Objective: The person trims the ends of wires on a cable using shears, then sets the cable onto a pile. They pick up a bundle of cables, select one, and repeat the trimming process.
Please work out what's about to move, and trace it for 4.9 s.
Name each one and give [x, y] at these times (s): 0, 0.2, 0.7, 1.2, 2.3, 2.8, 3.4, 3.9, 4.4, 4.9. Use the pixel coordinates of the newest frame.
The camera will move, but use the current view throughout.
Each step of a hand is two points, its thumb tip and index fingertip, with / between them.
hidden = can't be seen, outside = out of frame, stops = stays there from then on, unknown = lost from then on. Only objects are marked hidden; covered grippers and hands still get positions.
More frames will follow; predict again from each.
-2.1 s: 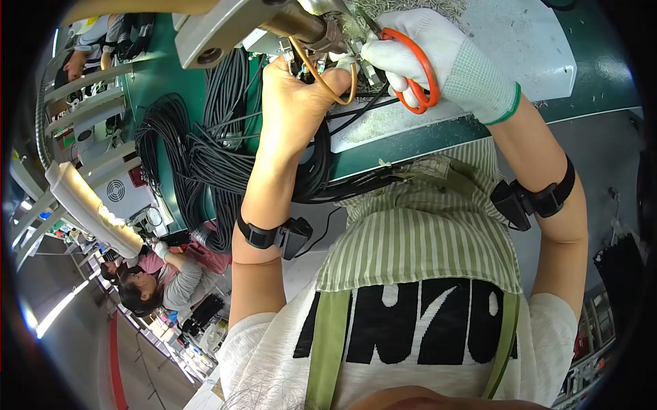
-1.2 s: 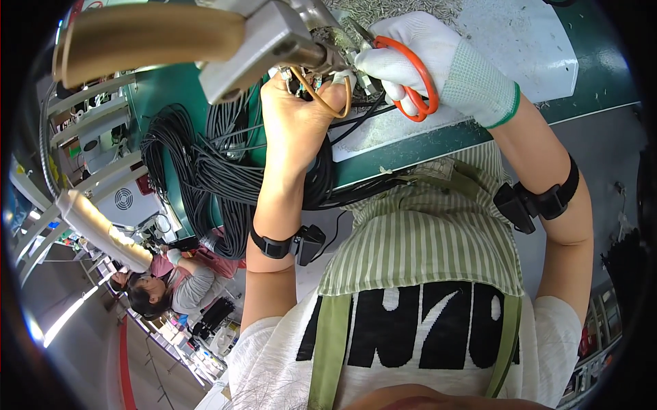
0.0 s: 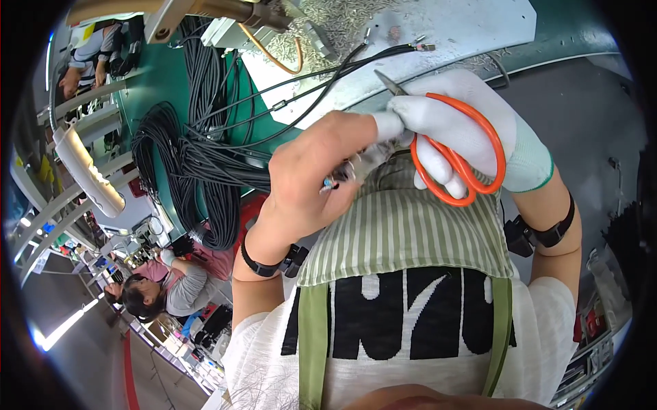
orange-handled shears: [447, 138] [438, 145] [394, 145] [411, 153] [413, 152] [406, 147] [428, 148] [413, 152] [405, 57] [364, 41]
bundle of black cables with metal connectors: [347, 172] [351, 193] [291, 147] [326, 161] [317, 132] [309, 130] [340, 141] [320, 133] [305, 148] [298, 144]
left hand: [366, 158]/[377, 131] [369, 155]/[385, 141] [346, 130]/[329, 115] [353, 133]/[338, 103] [366, 117]/[353, 103] [362, 113]/[352, 96] [374, 128]/[365, 105] [364, 124]/[353, 106] [306, 70]/[309, 71] [310, 64]/[312, 63]
right hand: [410, 126]/[409, 139] [402, 151]/[399, 148] [385, 123]/[384, 98] [388, 147]/[386, 133] [391, 147]/[404, 143] [391, 134]/[395, 121] [396, 152]/[402, 131] [383, 155]/[395, 145] [376, 43]/[389, 67] [327, 40]/[352, 58]

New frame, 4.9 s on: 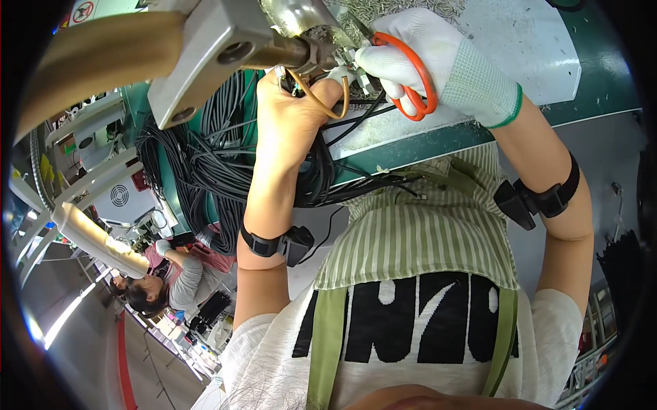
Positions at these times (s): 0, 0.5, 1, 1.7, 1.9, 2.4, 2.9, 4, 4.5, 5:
orange-handled shears: [398, 64] [397, 65] [403, 63] [427, 158] [452, 159] [446, 151] [414, 174] [432, 163] [407, 58] [410, 65]
bundle of black cables with metal connectors: [320, 164] [323, 165] [324, 164] [350, 177] [345, 163] [357, 155] [320, 155] [333, 143] [324, 158] [326, 177]
left hand: [338, 80]/[340, 79] [338, 81]/[338, 73] [332, 83]/[335, 85] [377, 182]/[367, 139] [383, 198]/[373, 150] [386, 155]/[383, 131] [359, 148]/[363, 129] [386, 141]/[368, 119] [336, 68]/[336, 66] [348, 83]/[347, 77]
right hand: [361, 58]/[383, 79] [373, 75]/[387, 79] [370, 71]/[388, 79] [395, 164]/[397, 145] [414, 147]/[407, 159] [422, 155]/[425, 150] [409, 143]/[412, 121] [406, 163]/[406, 150] [374, 52]/[395, 74] [368, 58]/[399, 83]

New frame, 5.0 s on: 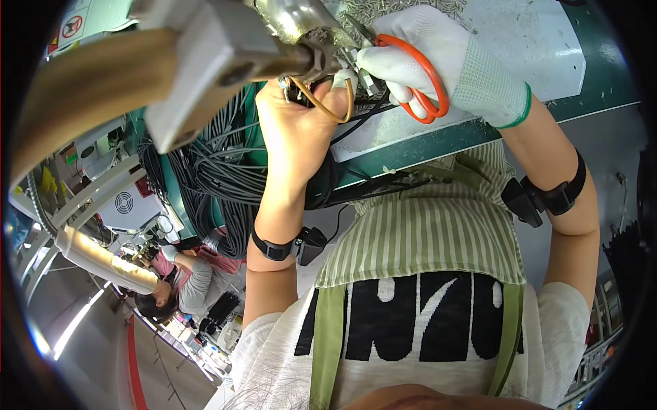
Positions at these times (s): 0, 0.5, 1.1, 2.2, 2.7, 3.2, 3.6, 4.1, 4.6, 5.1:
orange-handled shears: [406, 64] [404, 61] [420, 92] [474, 128] [446, 146] [415, 176] [422, 187] [421, 168] [415, 64] [400, 62]
bundle of black cables with metal connectors: [326, 176] [327, 175] [321, 157] [299, 156] [342, 172] [326, 159] [352, 191] [338, 152] [326, 159] [327, 177]
left hand: [345, 84]/[344, 77] [343, 78]/[336, 67] [320, 100]/[336, 101] [341, 149]/[340, 114] [371, 172]/[365, 143] [369, 152]/[359, 135] [377, 160]/[366, 147] [374, 143]/[359, 128] [325, 74]/[326, 78] [349, 78]/[342, 71]
right hand: [362, 58]/[395, 82] [359, 56]/[393, 82] [382, 97]/[395, 94] [447, 121]/[448, 107] [414, 147]/[417, 139] [410, 140]/[412, 127] [405, 176]/[407, 159] [404, 158]/[409, 147] [374, 56]/[404, 75] [360, 67]/[386, 79]

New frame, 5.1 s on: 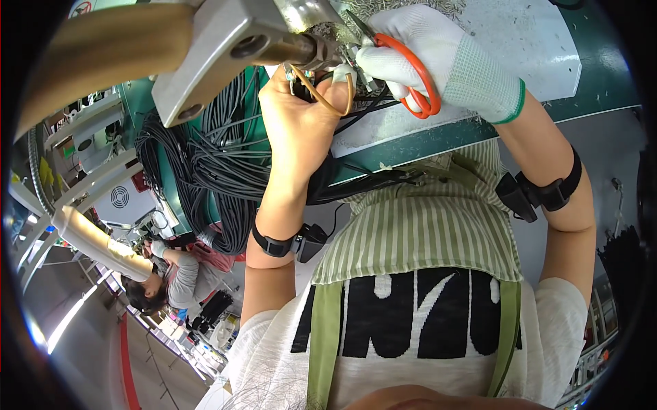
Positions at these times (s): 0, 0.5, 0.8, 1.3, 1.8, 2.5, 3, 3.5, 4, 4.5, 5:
orange-handled shears: [400, 61] [402, 60] [400, 55] [441, 119] [457, 133] [428, 176] [430, 160] [401, 51] [400, 62] [402, 60] [427, 73]
bundle of black cables with metal connectors: [324, 174] [329, 178] [324, 166] [353, 170] [352, 152] [346, 168] [325, 141] [327, 154] [322, 178] [325, 177] [317, 157]
left hand: [349, 76]/[342, 69] [350, 83]/[334, 66] [337, 71]/[333, 72] [372, 170]/[376, 161] [390, 151]/[381, 125] [383, 147]/[380, 129] [381, 126]/[369, 112] [336, 66]/[331, 64] [345, 76]/[339, 59] [347, 73]/[335, 52] [308, 81]/[316, 87]
right hand: [361, 65]/[386, 78] [360, 56]/[390, 75] [361, 52]/[382, 68] [429, 106]/[428, 86] [427, 135]/[435, 131] [415, 166]/[415, 150] [401, 162]/[403, 154] [369, 58]/[391, 58] [360, 50]/[391, 73] [359, 54]/[392, 74] [397, 66]/[416, 72]

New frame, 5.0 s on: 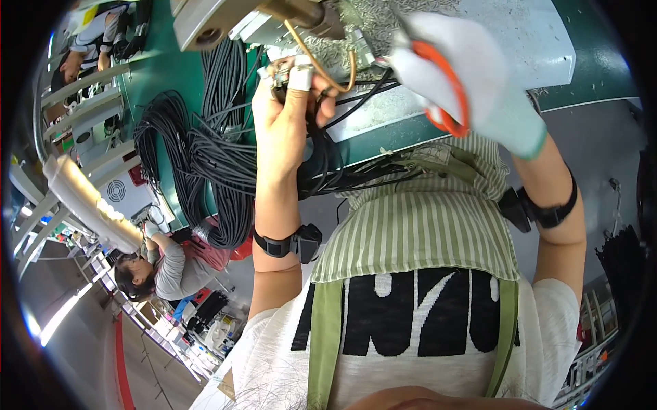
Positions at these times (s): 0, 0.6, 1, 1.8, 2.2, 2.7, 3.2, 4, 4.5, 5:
orange-handled shears: [436, 70] [440, 108] [420, 119] [435, 133] [417, 158] [420, 158] [429, 146] [407, 55] [408, 53] [405, 47]
bundle of black cables with metal connectors: [320, 152] [348, 156] [357, 152] [342, 129] [337, 136] [342, 142] [334, 117] [323, 166] [322, 170] [321, 145]
left hand: [314, 74]/[321, 81] [357, 116]/[384, 134] [363, 106]/[390, 112] [380, 135]/[373, 118] [374, 125]/[359, 107] [380, 128]/[366, 115] [362, 113]/[359, 108] [347, 67]/[341, 51] [345, 69]/[335, 49] [325, 62]/[333, 64]
right hand: [408, 61]/[424, 68] [398, 98]/[400, 67] [381, 123]/[402, 124] [409, 131]/[410, 122] [410, 146]/[413, 132] [411, 141]/[416, 129] [400, 138]/[412, 133] [365, 40]/[389, 62] [367, 45]/[395, 67] [364, 39]/[390, 61]

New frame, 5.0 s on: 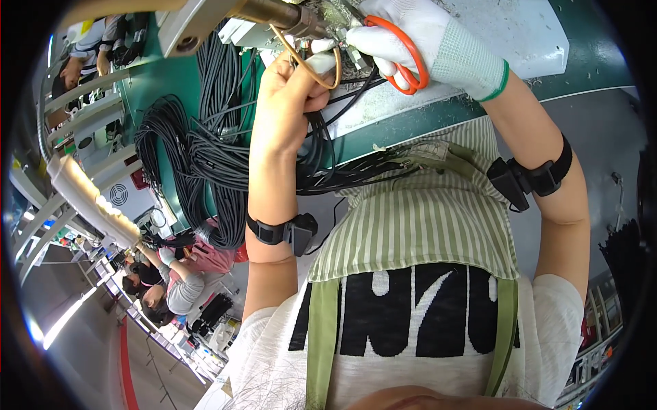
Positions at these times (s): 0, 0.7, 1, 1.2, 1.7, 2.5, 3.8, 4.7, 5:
orange-handled shears: [392, 43] [434, 142] [377, 141] [433, 127] [421, 100] [421, 153] [389, 46] [392, 43] [457, 76]
bundle of black cables with metal connectors: [316, 143] [342, 162] [354, 170] [356, 158] [325, 102] [330, 136] [305, 158] [312, 156] [317, 167]
left hand: [317, 63]/[325, 65] [315, 108]/[347, 117] [331, 102]/[360, 104] [348, 122]/[374, 122] [368, 114]/[369, 98] [367, 127]/[356, 109] [331, 66]/[327, 50] [328, 65]/[329, 60] [317, 114]/[326, 108]
right hand: [351, 38]/[379, 58] [414, 112]/[426, 92] [362, 143]/[369, 119] [397, 126]/[398, 124] [405, 100]/[402, 83] [391, 153]/[407, 145] [346, 37]/[372, 59] [355, 36]/[380, 57] [419, 86]/[440, 77]

